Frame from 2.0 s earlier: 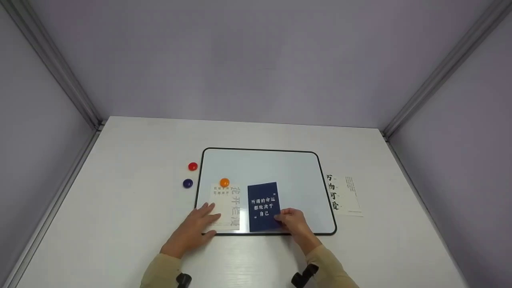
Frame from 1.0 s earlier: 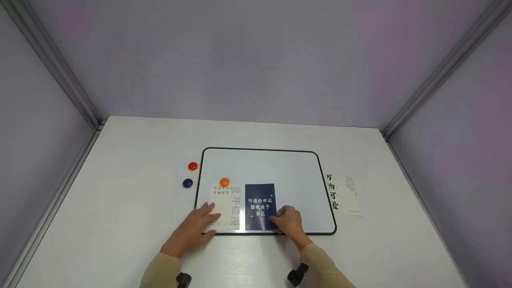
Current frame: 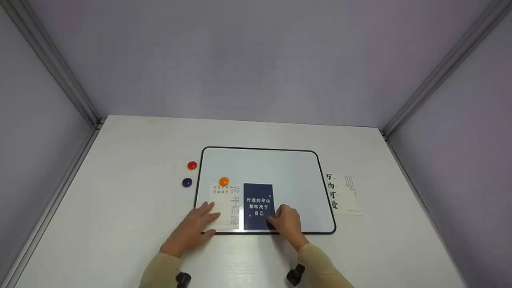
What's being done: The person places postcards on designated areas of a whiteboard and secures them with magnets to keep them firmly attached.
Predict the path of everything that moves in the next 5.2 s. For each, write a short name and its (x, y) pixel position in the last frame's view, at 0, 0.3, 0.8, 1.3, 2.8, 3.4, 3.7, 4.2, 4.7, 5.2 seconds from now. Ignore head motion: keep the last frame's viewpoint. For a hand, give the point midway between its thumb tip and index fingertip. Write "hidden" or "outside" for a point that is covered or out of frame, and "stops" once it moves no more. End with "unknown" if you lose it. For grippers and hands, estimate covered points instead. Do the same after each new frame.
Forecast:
left hand: (218, 220) (218, 220) (218, 219) (215, 216) (201, 206) (198, 201) (195, 199) (191, 194) (188, 191) (187, 187)
right hand: (272, 217) (273, 216) (270, 219) (268, 222) (259, 227) stops

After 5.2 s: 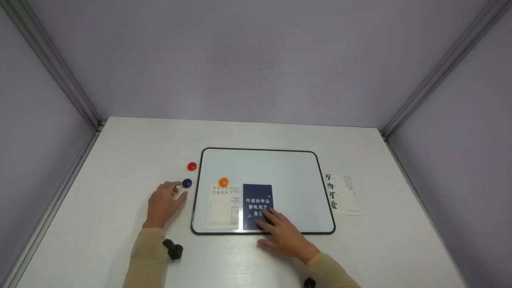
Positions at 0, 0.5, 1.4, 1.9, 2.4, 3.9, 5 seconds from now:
round blue magnet: (186, 183) (186, 183) (187, 183) (187, 183) (186, 183) (196, 184) (204, 185)
left hand: (186, 188) (186, 183) (188, 183) (188, 183) (188, 184) (197, 185) (205, 185)

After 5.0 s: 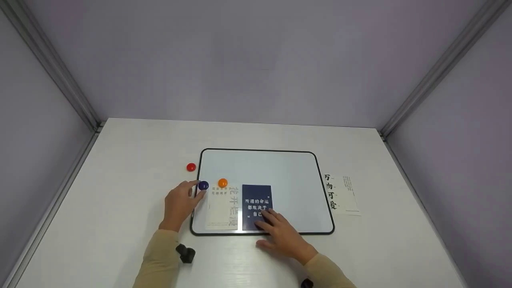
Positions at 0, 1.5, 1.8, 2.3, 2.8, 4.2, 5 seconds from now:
round blue magnet: (203, 186) (225, 188) (228, 188) (234, 186) (237, 184) (249, 183) (256, 185)
left hand: (204, 186) (225, 187) (229, 188) (235, 185) (238, 183) (249, 181) (256, 183)

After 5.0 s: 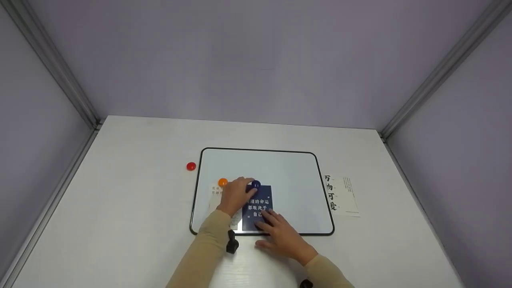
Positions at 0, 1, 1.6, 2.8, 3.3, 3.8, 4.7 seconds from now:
left hand: (256, 183) (258, 183) (257, 183) (253, 183) (253, 183) (252, 184) (245, 192)

